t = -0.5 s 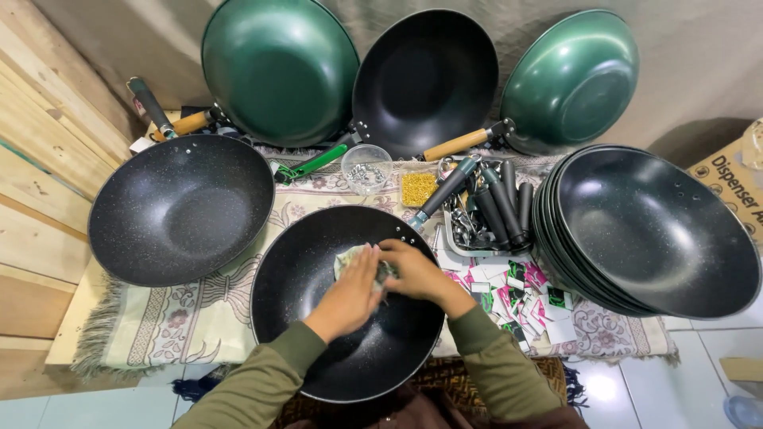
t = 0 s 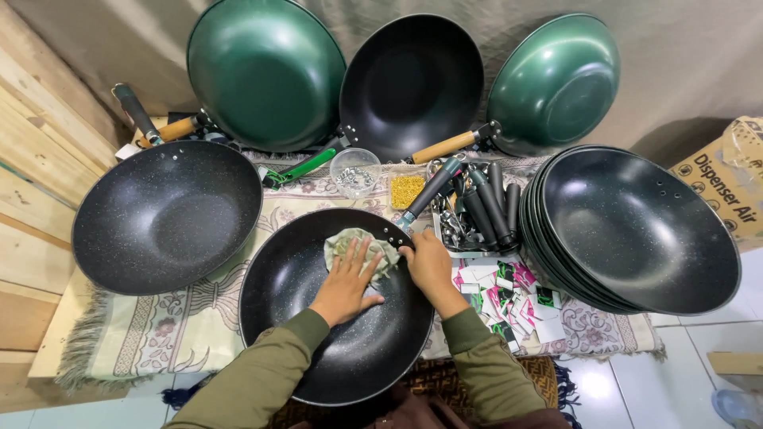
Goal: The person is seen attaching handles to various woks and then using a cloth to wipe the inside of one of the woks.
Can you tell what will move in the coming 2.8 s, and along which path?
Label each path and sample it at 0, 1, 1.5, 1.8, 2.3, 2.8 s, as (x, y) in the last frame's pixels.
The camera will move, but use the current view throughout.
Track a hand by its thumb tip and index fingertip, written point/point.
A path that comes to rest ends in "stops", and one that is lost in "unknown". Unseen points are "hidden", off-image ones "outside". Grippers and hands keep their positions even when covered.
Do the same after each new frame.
pale green wiping cloth: (360, 253) (311, 279) (374, 259) (330, 232) (368, 240) (386, 265)
black speckled wok with grey handle: (337, 306) (338, 286) stops
left hand: (385, 300)/(379, 253) (333, 313)/(323, 277) (367, 286)/(391, 258) (350, 258)/(343, 225) (358, 269)/(384, 238) (386, 290)/(396, 281)
right hand: (401, 250)/(411, 244) (402, 235)/(411, 223) stops

